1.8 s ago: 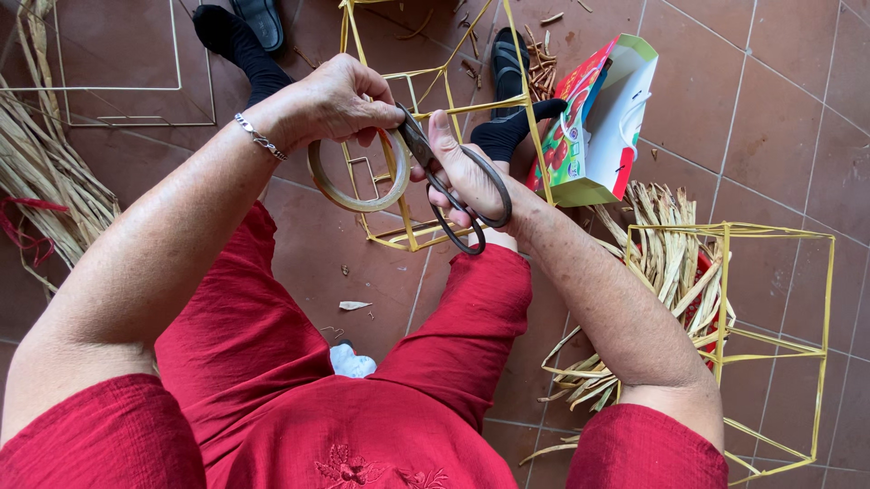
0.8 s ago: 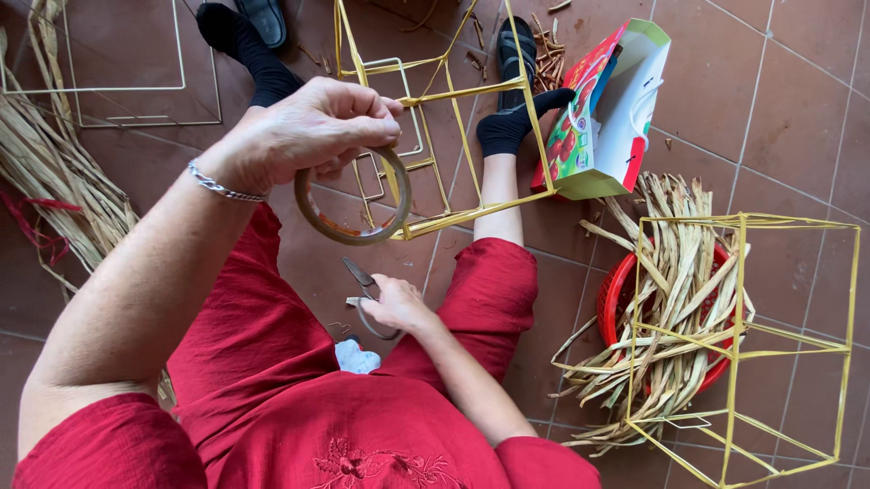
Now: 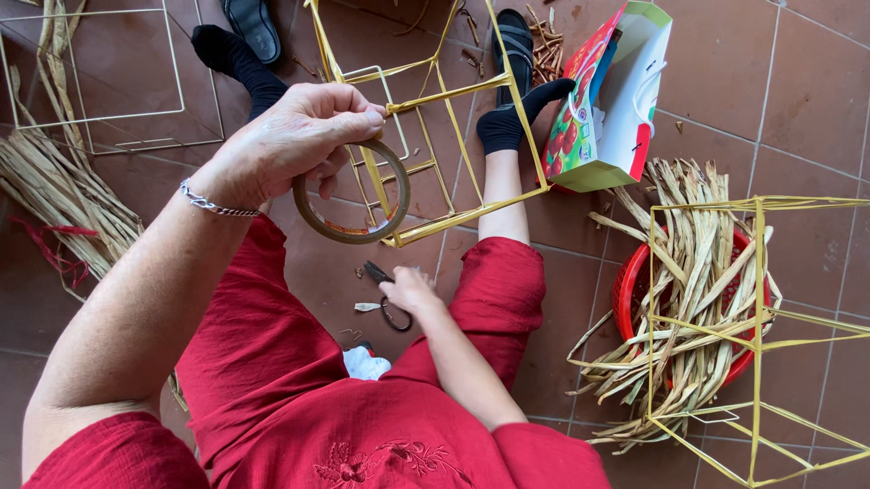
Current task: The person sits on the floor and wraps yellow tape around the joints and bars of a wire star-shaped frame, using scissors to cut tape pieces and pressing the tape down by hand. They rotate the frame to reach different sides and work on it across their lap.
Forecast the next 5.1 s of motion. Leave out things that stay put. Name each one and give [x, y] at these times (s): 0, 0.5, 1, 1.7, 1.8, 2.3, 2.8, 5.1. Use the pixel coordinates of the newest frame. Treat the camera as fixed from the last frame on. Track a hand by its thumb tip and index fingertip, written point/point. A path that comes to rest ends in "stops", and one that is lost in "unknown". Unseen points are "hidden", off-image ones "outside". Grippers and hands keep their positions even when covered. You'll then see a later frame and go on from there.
roll of yellow tape: [351, 189] [379, 176] [373, 174] hidden hidden hidden [335, 271] [353, 239]
left hand: [377, 116]/[374, 129] [382, 101]/[391, 113] [380, 103]/[380, 114] [413, 244]/[401, 234] [414, 238]/[404, 227] [419, 236]/[410, 225] [348, 243]/[339, 237] [360, 203]/[358, 205]
right hand: [382, 284]/[393, 279] [535, 200]/[528, 178] [498, 211]/[506, 195] [492, 192]/[500, 191] [488, 198]/[502, 181] [443, 202]/[448, 194] [394, 186]/[398, 158] unknown

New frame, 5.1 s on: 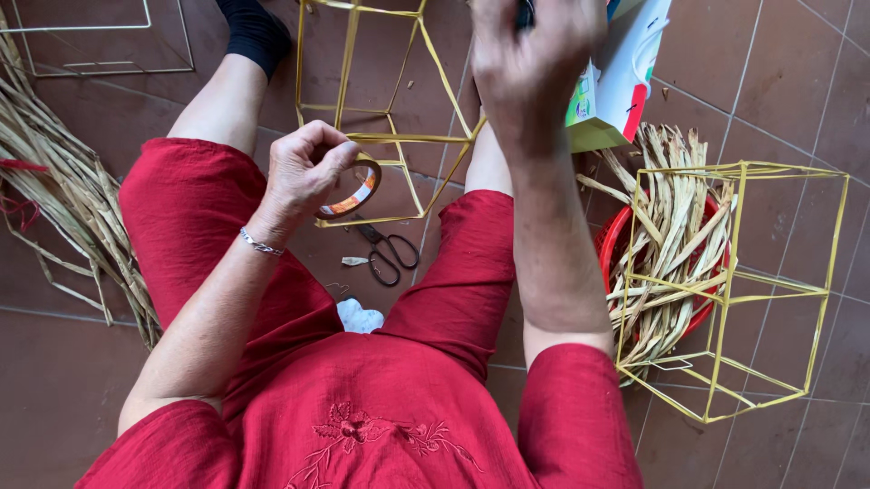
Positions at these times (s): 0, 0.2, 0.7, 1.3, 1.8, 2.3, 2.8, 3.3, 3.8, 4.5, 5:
roll of yellow tape: [344, 187] [323, 177] [318, 190] [304, 205] [316, 185] [319, 185] [321, 189] [321, 187] [289, 208] [288, 321] [242, 330]
yellow-taped wire frame: hidden [369, 81] [384, 128] [380, 141] [376, 145] [377, 148] [373, 150] [372, 157] [368, 155] [371, 171] [344, 156]
left hand: [352, 149]/[349, 151] [334, 135]/[328, 139] [321, 137]/[319, 144] [324, 163]/[314, 162] [332, 139]/[328, 143] [335, 140]/[332, 144] [332, 146]/[333, 147] [325, 140]/[325, 143] [262, 154]/[262, 162] [300, 269]/[298, 277] [253, 279]/[252, 278]

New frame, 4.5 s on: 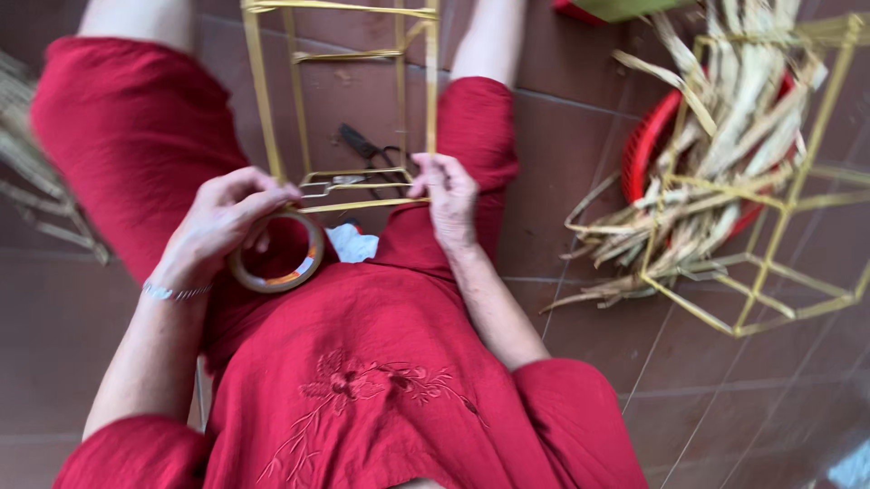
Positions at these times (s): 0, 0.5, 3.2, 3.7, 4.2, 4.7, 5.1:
roll of yellow tape: [276, 250] [234, 260] [208, 172] [265, 182] [274, 147] [146, 18] outside
yellow-taped wire frame: [347, 54] [308, 35] outside outside [825, 214] stops
left hand: [278, 190]/[279, 200] [234, 205]/[234, 202] [171, 134]/[188, 134] [243, 143]/[256, 137] [266, 104]/[272, 100] outside outside
right hand: [427, 160]/[415, 158] [374, 164]/[371, 166] outside outside [860, 210]/outside [393, 133]/[387, 122] [373, 135]/[367, 126]

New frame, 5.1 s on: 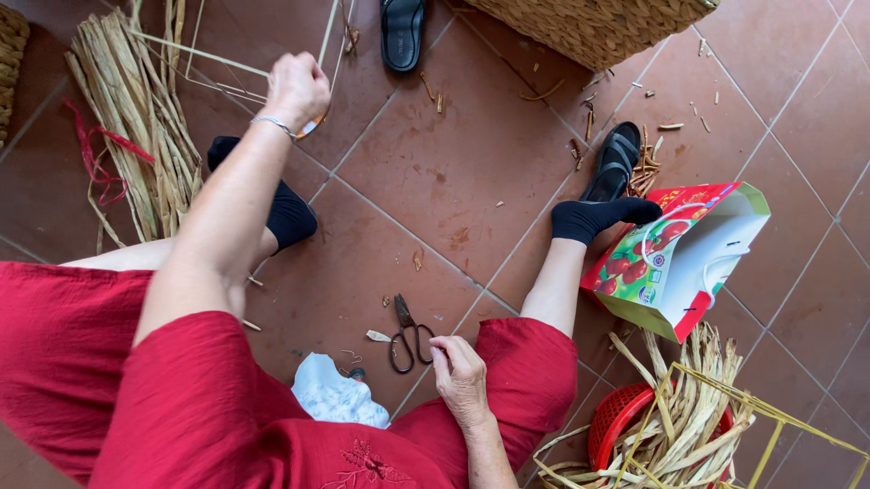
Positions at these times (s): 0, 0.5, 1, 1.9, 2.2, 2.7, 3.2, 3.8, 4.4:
roll of yellow tape: [309, 120] [391, 99] [469, 295] [427, 395] [445, 410] [425, 408] [449, 407] [443, 393] [394, 309]
bare white wire frame: [245, 41] [372, 175] [499, 321] [496, 336] [496, 336] [496, 336] [489, 322] [485, 316] [481, 310]
left hand: [325, 69]/[323, 71] [363, 30]/[350, 43] [443, 252]/[446, 249] [423, 404]/[444, 385] [432, 439]/[459, 422] [415, 461]/[425, 420] [436, 432]/[446, 413] [438, 411]/[440, 385] [420, 321]/[388, 306]
right hand: [436, 347]/[436, 341] [445, 326]/[454, 304] [477, 385]/[510, 352] [506, 410]/[522, 410] [458, 423]/[469, 424] [472, 424]/[476, 425] [526, 391]/[525, 393] [522, 380]/[521, 381] [521, 376]/[523, 378]

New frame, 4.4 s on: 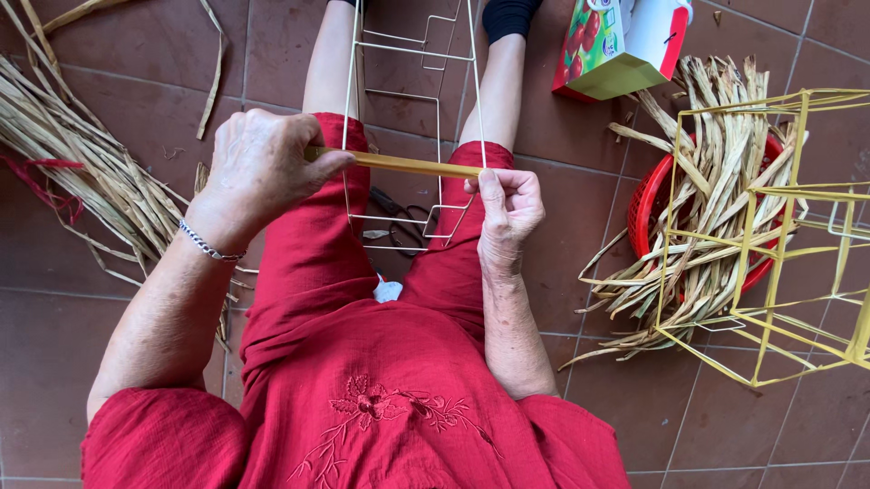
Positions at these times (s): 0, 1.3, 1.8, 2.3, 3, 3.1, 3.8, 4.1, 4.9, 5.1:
roll of yellow tape: [315, 156] hidden [329, 177] [325, 175] [360, 221] [359, 218] [422, 133] [417, 137] [458, 138] [452, 138]
bare white wire frame: [411, 122] [419, 125] [406, 113] [384, 122] [368, 137] [369, 131] [387, 92] [411, 83] [416, 74] [422, 67]
left hand: [349, 157]/[309, 157] [360, 176]/[362, 164] [344, 167]/[334, 158] [338, 156]/[334, 147] [366, 208]/[364, 200] [368, 210]/[364, 202] [423, 116]/[416, 111] [429, 163]/[419, 91] [457, 173]/[446, 150] [458, 172]/[443, 147]
right hand: [487, 172]/[493, 175] [479, 175]/[483, 178] [460, 170]/[479, 148] [462, 120]/[474, 113] [464, 96]/[475, 79] [465, 97]/[475, 79] [461, 99]/[453, 97] [472, 91]/[459, 88] [531, 84]/[514, 87] [530, 105]/[526, 84]

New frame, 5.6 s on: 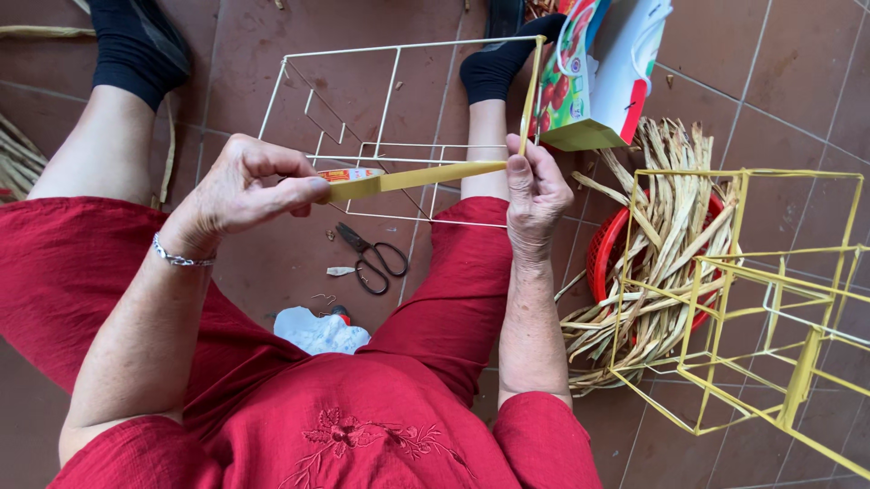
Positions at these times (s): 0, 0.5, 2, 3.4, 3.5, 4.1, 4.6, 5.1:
roll of yellow tape: [343, 183] [250, 190] [220, 160] [188, 233] [216, 251] [232, 270] [237, 262] [257, 242]
bare white wire frame: [408, 125] [395, 124] [396, 121] [307, 127] [322, 136] [348, 143] [353, 139] [360, 131]
left hand: [319, 188]/[323, 192] [216, 180]/[228, 186] [254, 156]/[226, 154] [253, 243]/[246, 236] [276, 264]/[271, 259] [289, 274]/[284, 272] [294, 257]/[288, 257] [314, 243]/[305, 242]
right hand: [513, 157]/[516, 139] [514, 146]/[518, 127] [517, 143]/[519, 126] [461, 99]/[451, 92] [466, 117]/[460, 110] [443, 149]/[457, 136] [407, 165]/[407, 152] [396, 173]/[394, 175]

